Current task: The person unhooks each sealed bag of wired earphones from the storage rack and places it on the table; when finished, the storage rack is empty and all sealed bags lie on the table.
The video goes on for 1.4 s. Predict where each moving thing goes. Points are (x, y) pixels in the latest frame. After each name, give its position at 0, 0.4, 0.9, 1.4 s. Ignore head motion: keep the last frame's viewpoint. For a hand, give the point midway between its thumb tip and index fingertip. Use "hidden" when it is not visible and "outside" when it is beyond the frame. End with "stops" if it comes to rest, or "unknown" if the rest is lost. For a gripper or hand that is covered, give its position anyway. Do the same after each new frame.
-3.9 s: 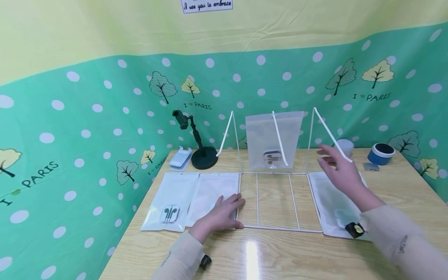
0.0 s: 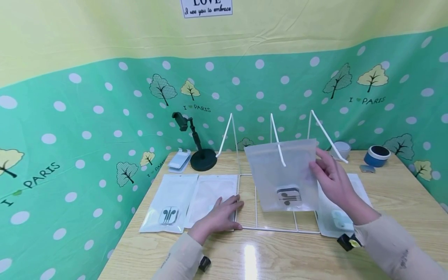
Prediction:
translucent sealed bag of wired earphones: (284, 176) (288, 182) (290, 191) (294, 196)
right hand: (310, 156) (313, 161) (319, 169) (325, 172)

